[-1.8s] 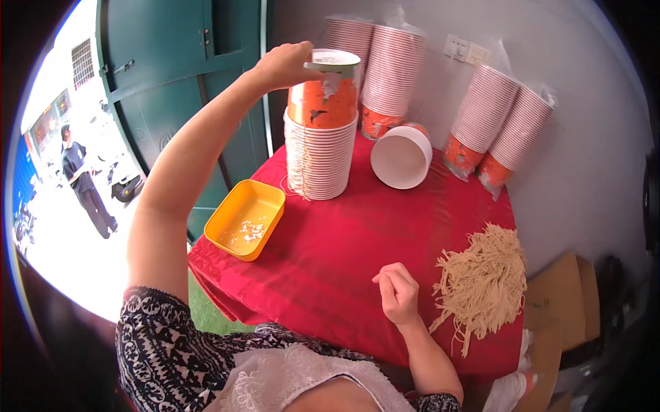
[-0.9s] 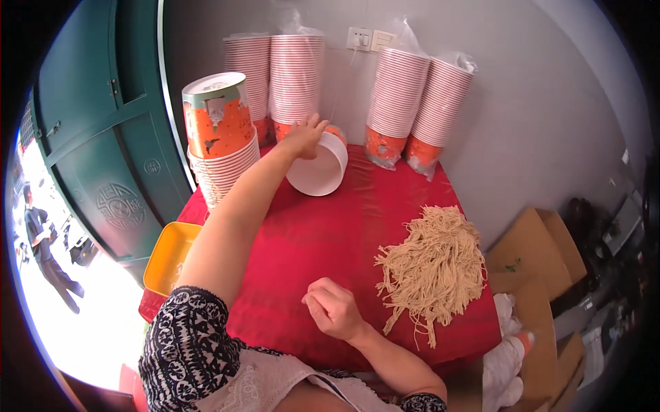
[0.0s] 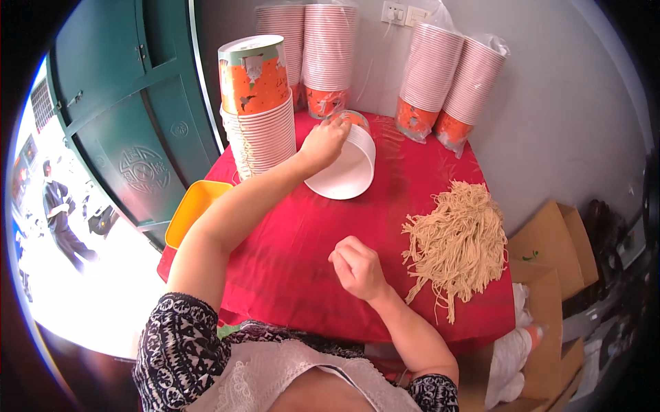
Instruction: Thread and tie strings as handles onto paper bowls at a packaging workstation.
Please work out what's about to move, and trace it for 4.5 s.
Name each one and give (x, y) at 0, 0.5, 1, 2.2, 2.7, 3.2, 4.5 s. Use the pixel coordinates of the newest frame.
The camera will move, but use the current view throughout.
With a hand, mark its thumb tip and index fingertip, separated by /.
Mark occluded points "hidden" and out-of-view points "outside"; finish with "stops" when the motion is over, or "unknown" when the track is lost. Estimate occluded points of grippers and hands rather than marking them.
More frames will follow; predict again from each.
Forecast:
short nested stack of orange paper bowls: (342, 157) (327, 158) (364, 171) stops
orange paper bowl with white inside: hidden hidden (325, 169) (319, 182) (321, 238) (312, 247) (291, 236)
left hand: (331, 140)/(345, 123) (308, 186)/(304, 172) (310, 202)/(309, 196) (304, 202)/(301, 186) (289, 222)/(290, 199) (291, 297)/(291, 286) (285, 286)/(279, 272)
right hand: (336, 254)/(337, 260) (366, 228)/(367, 221) (366, 164)/(373, 150) (364, 172)/(364, 168) (381, 194)/(384, 191) (360, 218)/(365, 220) (410, 235)/(413, 234)

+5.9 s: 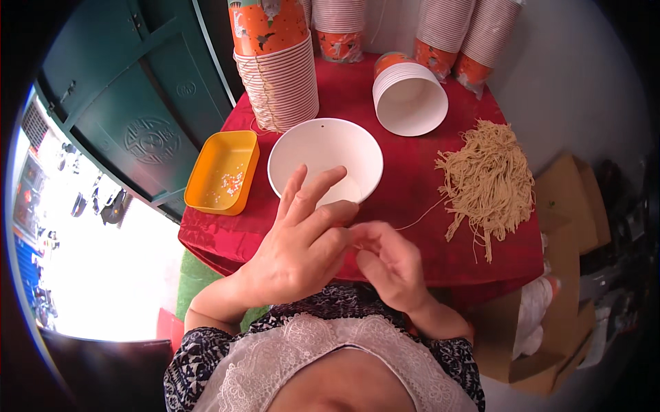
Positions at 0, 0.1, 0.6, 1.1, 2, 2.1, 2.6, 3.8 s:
left hand: (333, 243)/(341, 240) (330, 245)/(337, 243) (307, 212)/(311, 203) (321, 203)/(318, 196) (328, 208)/(335, 197) (333, 221)/(348, 206) (350, 244)/(354, 229) (329, 206)/(333, 197)
right hand: (357, 252)/(354, 236) (346, 252)/(348, 246) (362, 237)/(368, 245) (361, 235)/(371, 244) (357, 230)/(365, 240) (360, 231)/(367, 238) (357, 243)/(364, 242) (354, 228)/(361, 237)

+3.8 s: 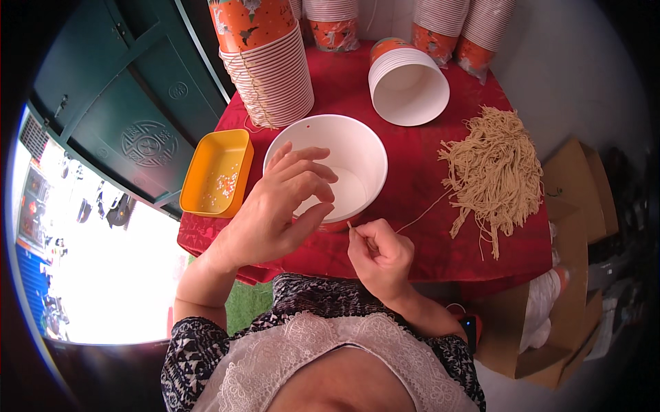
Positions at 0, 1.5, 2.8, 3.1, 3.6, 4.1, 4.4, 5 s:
orange paper bowl with white inside: (328, 172) (328, 172) (329, 152) stops
single tan string: (406, 226) (417, 218) (390, 170) (384, 162) (383, 162) (383, 167) (386, 166) (384, 160)
left hand: (323, 209)/(325, 200) (342, 199)/(334, 205) (370, 181)/(368, 179) (375, 181)/(375, 181) (373, 177)/(369, 176) (372, 185)/(372, 175) (376, 175)/(374, 169) (374, 176)/(370, 169)
right hand: (352, 229)/(359, 239) (357, 215)/(359, 218) (401, 189)/(395, 181) (390, 181)/(387, 163) (391, 173)/(393, 171) (393, 171)/(393, 168) (389, 170)/(388, 165) (388, 165)/(379, 155)

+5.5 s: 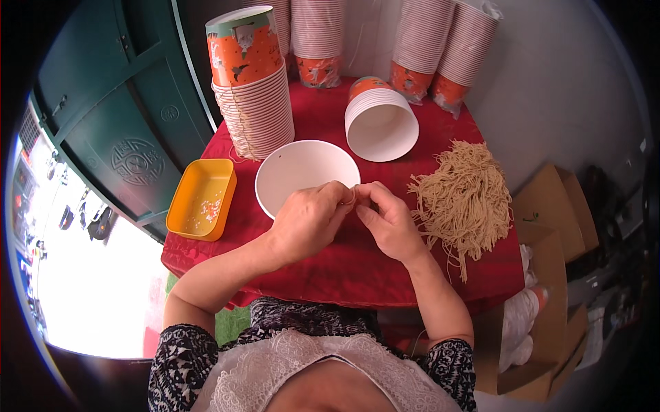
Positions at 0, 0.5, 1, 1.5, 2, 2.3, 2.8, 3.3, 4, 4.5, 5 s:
single tan string: (354, 194) (353, 202) (355, 203) (352, 205) (350, 207) (350, 210) (349, 210) (348, 207) stops
left hand: (348, 208)/(341, 200) (346, 205)/(341, 200) (336, 198)/(332, 199) (337, 195)/(332, 197) (331, 195)/(327, 197) (335, 197)/(333, 196) (334, 214)/(330, 210) (337, 213)/(335, 209) (345, 202)/(342, 201) (338, 204)/(341, 199) (343, 210)/(343, 206)
right hand: (355, 208)/(350, 199) (353, 208)/(355, 202) (363, 229)/(363, 228) (364, 224)/(363, 214) (356, 221)/(358, 220) (355, 217)/(357, 219) (356, 205)/(359, 205) (351, 208)/(354, 204) (353, 213)/(352, 206) stops

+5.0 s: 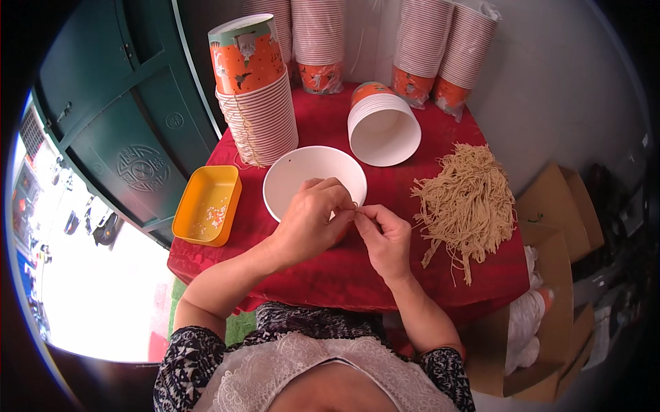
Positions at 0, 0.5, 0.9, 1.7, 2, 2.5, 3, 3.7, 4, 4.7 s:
orange paper bowl with white inside: (315, 185) (313, 187) (315, 188) (313, 199) (313, 199) (313, 198) (305, 219) (296, 236) stops
single tan string: (355, 208) (361, 224) (364, 229) (385, 229) (384, 239) (347, 247) (367, 249) (365, 230) stops
left hand: (347, 215)/(347, 211) (340, 217)/(340, 214) (335, 211)/(336, 210) (273, 254)/(269, 245) (262, 267)/(259, 262) (274, 276)/(272, 273) (260, 269)/(254, 252) (234, 266)/(231, 235) (247, 272)/(245, 261) (250, 273)/(248, 266)
right hand: (355, 216)/(353, 213) (374, 228)/(378, 223) (378, 239)/(377, 237) (405, 242)/(406, 234) (405, 242)/(404, 236) (344, 228)/(342, 200) (358, 207)/(362, 213) (364, 203)/(351, 192) (361, 207)/(353, 200) (357, 211)/(351, 204)

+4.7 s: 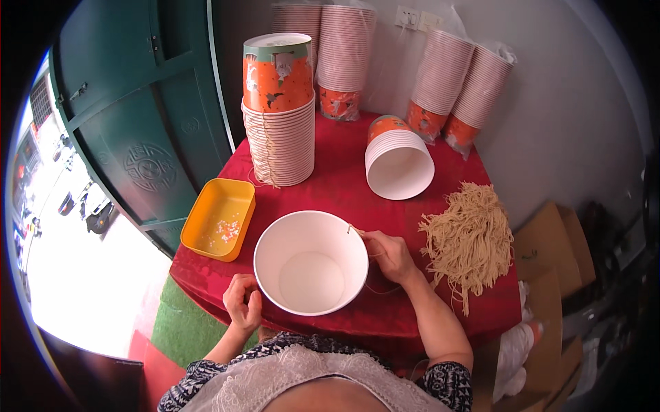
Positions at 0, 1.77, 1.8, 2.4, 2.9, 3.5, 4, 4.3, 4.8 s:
orange paper bowl with white inside: (310, 263) (326, 196) (326, 197) (325, 200) stops
single tan string: (373, 257) (373, 177) (372, 178) (371, 201) (368, 220) stops
left hand: (257, 291)/(256, 283) (349, 255)/(350, 229) (351, 258)/(353, 231) (344, 262)/(343, 255) (333, 242)/(331, 236) (322, 218)/(319, 213) (331, 224)/(344, 218) (339, 231)/(340, 232) (344, 230)/(340, 233)
right hand: (369, 241)/(363, 233) (407, 180)/(391, 187) (406, 180)/(390, 187) (380, 244)/(386, 220) (360, 252)/(364, 248) (351, 249)/(363, 252) (349, 243)/(359, 246) (347, 240)/(356, 242) (355, 240)/(360, 237)

